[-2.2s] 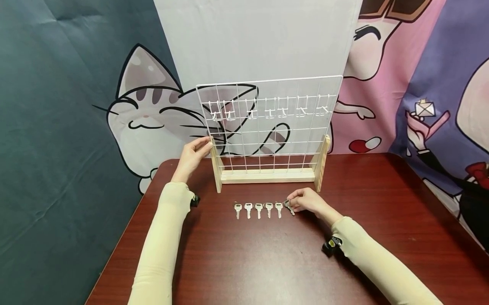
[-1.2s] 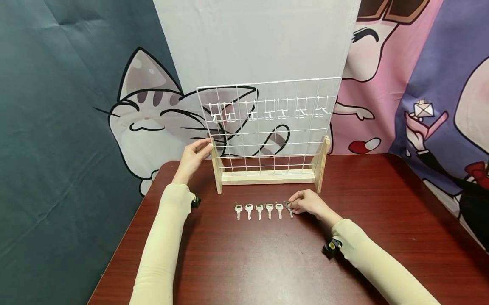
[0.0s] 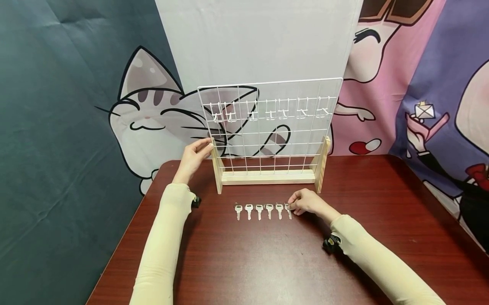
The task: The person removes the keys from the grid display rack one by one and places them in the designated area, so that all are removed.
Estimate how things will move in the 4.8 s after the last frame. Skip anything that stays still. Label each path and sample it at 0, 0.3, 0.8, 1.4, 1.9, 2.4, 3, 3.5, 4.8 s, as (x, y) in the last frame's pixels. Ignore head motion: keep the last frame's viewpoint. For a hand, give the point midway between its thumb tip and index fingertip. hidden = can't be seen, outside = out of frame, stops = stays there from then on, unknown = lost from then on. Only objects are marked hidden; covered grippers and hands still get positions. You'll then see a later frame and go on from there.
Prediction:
right hand: (288, 208) (288, 208) (290, 206) (295, 186) (276, 157) (249, 138) (224, 130) (214, 127) (210, 127)

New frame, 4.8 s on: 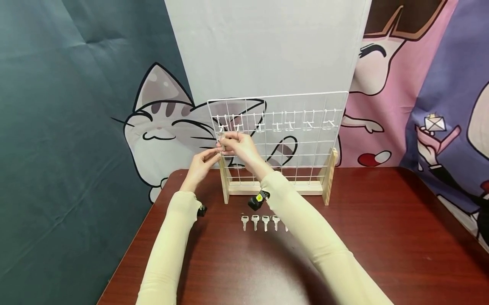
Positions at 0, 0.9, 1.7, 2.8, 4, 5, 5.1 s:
silver key: (222, 141) (222, 140) (228, 150) (269, 169) (305, 193) (309, 211) (309, 213)
right hand: (218, 137) (220, 138) (225, 149) (268, 166) (305, 190) (309, 210) (309, 211)

